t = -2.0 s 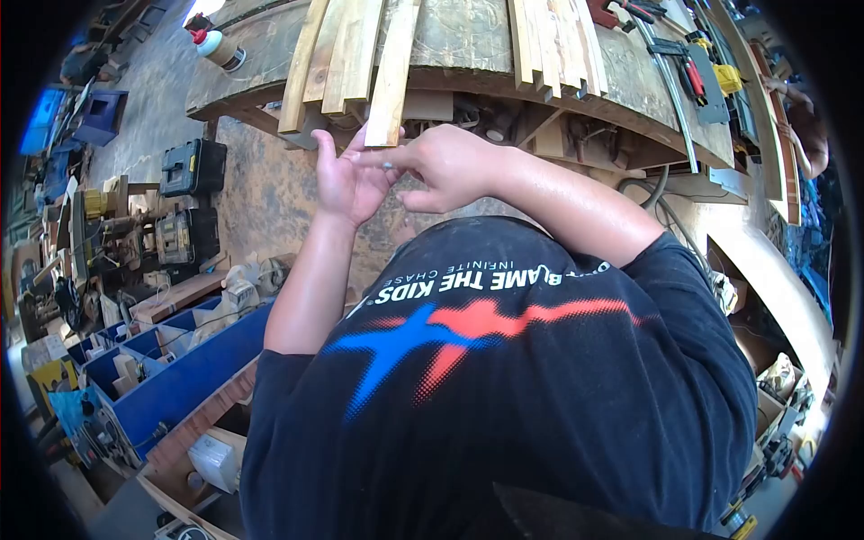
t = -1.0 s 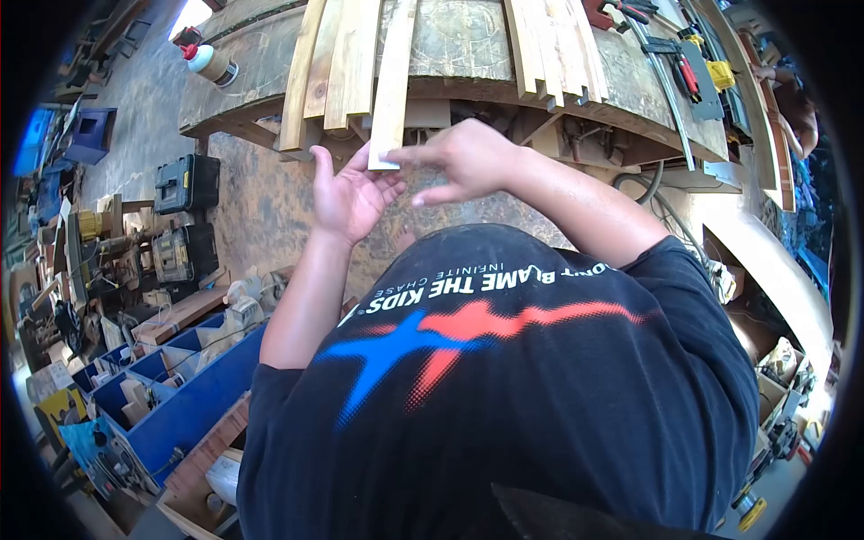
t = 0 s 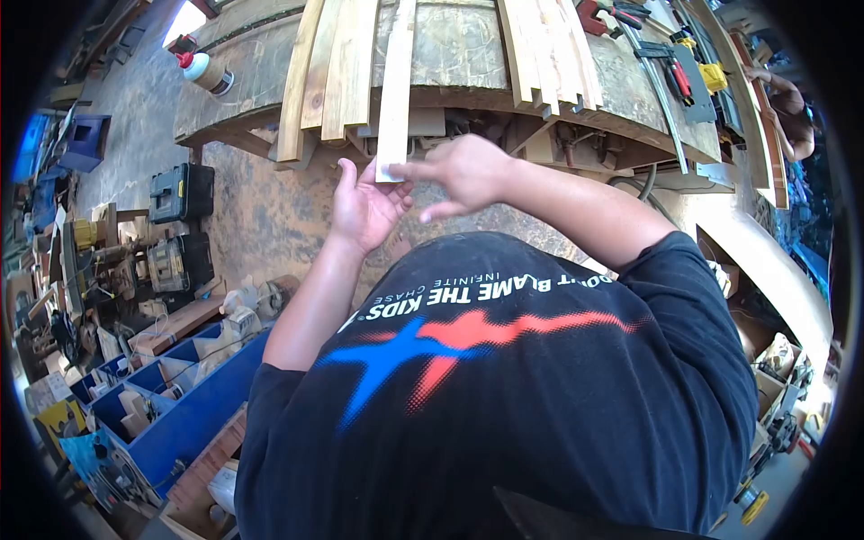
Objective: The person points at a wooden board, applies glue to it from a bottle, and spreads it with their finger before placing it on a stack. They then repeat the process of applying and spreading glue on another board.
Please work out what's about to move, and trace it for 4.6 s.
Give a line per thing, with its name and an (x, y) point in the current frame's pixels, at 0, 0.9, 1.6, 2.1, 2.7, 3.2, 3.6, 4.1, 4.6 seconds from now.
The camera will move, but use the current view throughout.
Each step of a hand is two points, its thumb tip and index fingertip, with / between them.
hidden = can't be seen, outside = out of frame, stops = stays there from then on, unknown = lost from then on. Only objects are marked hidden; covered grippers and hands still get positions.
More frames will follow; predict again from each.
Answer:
right hand: (424, 215)/(397, 159) (423, 213)/(389, 162) (416, 149)/(417, 97) (423, 203)/(393, 156) (436, 222)/(392, 177) (409, 147)/(385, 101) (405, 169)/(371, 126) (414, 145)/(395, 98) (421, 180)/(384, 134)

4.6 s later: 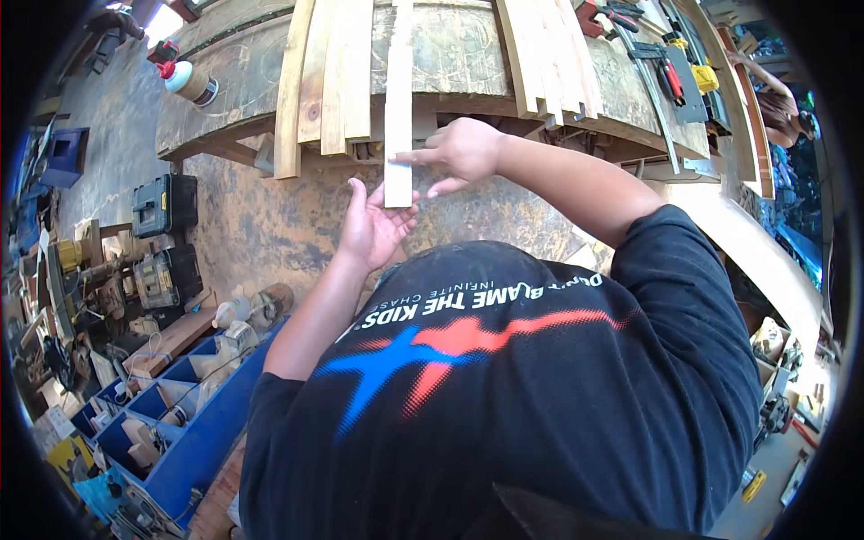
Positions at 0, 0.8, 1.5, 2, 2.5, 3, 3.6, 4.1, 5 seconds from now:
long pale wooden board: (400, 92) (400, 102) (413, 69) (424, 61) (428, 51) (426, 45) (429, 34) (432, 42) (429, 27)
left hand: (350, 179)/(403, 178) (372, 183)/(407, 184) (384, 168)/(419, 166) (389, 162)/(429, 159) stops
right hand: (434, 199)/(393, 151) (448, 97)/(400, 80) (463, 86)/(417, 65) (492, 113)/(445, 93) (475, 52)/(425, 27) (475, 99)/(428, 73) (484, 100)/(421, 54) (458, 125)/(417, 73) (465, 112)/(428, 71)

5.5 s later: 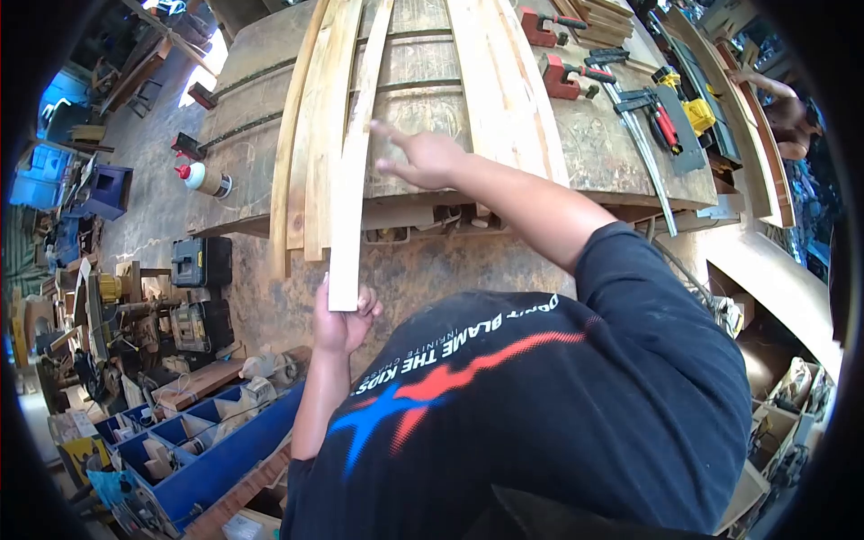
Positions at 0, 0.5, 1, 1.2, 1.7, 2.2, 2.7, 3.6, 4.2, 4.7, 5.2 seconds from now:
long pale wooden board: (356, 140) (303, 178) (287, 168) (278, 173) (268, 181) (280, 170) (289, 159) (295, 157) (307, 146) (319, 129) (329, 124)
left hand: (326, 272)/(356, 274) (284, 265)/(310, 274) (268, 258)/(296, 257) (262, 261)/(285, 259) (255, 254)/(272, 254) (264, 257)/(283, 253) (269, 256)/(290, 253) (272, 254)/(292, 252) (282, 254)/(302, 258) (287, 256)/(310, 251) (288, 255)/(317, 248)
right hand: (375, 168)/(383, 134) (372, 177)/(329, 140) (360, 132)/(315, 102) (361, 158)/(298, 151) (331, 263)/(250, 262) (360, 105)/(308, 97) (357, 122)/(306, 122) (382, 111)/(343, 87) (381, 84)/(342, 65) (377, 105)/(342, 89) (383, 91)/(341, 83)

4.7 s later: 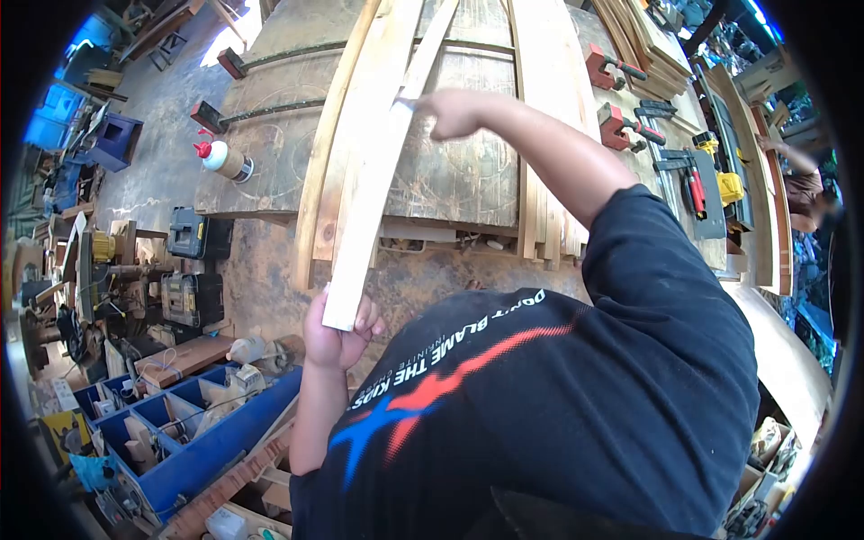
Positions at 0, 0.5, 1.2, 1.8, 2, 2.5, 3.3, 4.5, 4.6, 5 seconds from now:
long pale wooden board: (385, 148) (396, 143) (400, 143) (400, 141) (399, 149) (402, 156) stops
left hand: (328, 284)/(360, 288) (331, 284)/(367, 284) (338, 285)/(373, 282) (340, 281)/(373, 278) (344, 288)/(376, 286) (348, 294)/(379, 290) (350, 299)/(380, 300) (344, 303)/(373, 298) stops
right hand: (442, 126)/(404, 97) (454, 115)/(406, 92) (468, 86)/(413, 71) (455, 129)/(400, 113) (466, 104)/(430, 74) (467, 109)/(416, 95) (471, 129)/(414, 125) (466, 108)/(414, 91) (466, 91)/(425, 69) (469, 76)/(430, 57)

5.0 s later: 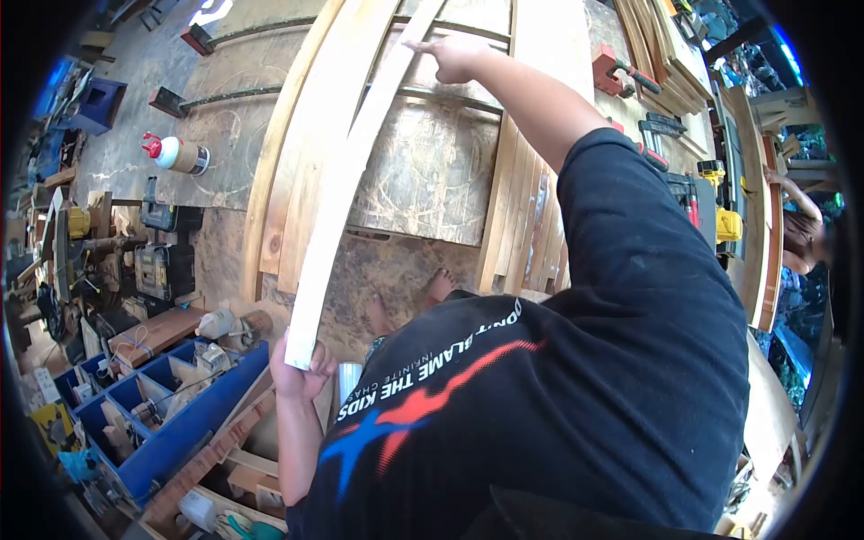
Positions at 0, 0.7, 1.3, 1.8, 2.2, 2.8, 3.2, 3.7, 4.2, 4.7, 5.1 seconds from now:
long pale wooden board: (347, 170) (358, 142) (380, 125) (391, 103) (395, 94) (400, 82) (455, 62) (477, 256) (422, 238) (413, 217) (406, 216)
left hand: (284, 327)/(311, 329) (283, 329)/(310, 331) (315, 319)/(348, 322) (324, 309)/(351, 320) (329, 301)/(347, 312) (327, 302)/(346, 314) (329, 306)/(345, 323) (287, 325)/(298, 345) (227, 348)/(241, 369) (208, 345)/(219, 360) (173, 358)/(188, 370)
right hand: (447, 69)/(404, 43) (436, 110)/(387, 87) (452, 83)/(403, 69) (456, 53)/(411, 33) (469, 52)/(419, 29) (439, 7)/(455, 29) (534, 14)/(495, 15) (616, 212)/(618, 234) (530, 273)/(552, 235) (570, 250)/(592, 217) (541, 269)/(560, 227)

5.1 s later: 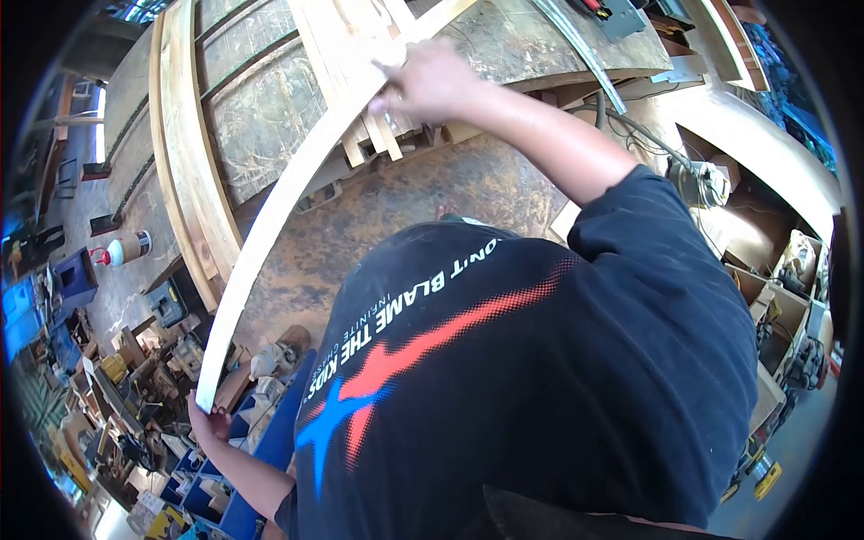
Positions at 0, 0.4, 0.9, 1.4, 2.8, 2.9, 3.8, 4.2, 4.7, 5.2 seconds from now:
long pale wooden board: (304, 162) (306, 161) (320, 140) (316, 142) (345, 137) (345, 139) (344, 145) (345, 147) (345, 148) (350, 140)
left hand: (188, 391)/(205, 395) (185, 402)/(203, 405) (186, 407)/(202, 413) (188, 418)/(205, 426) (229, 407)/(247, 416) (229, 407)/(248, 416) (233, 409)/(251, 417) (235, 403)/(252, 411) stops
right hand: (374, 105)/(379, 61) (354, 188)/(332, 129) (412, 61)/(425, 29) (419, 87)/(404, 47) outside outside (477, 21)/outside (473, 13)/outside (461, 9)/outside (454, 17)/outside

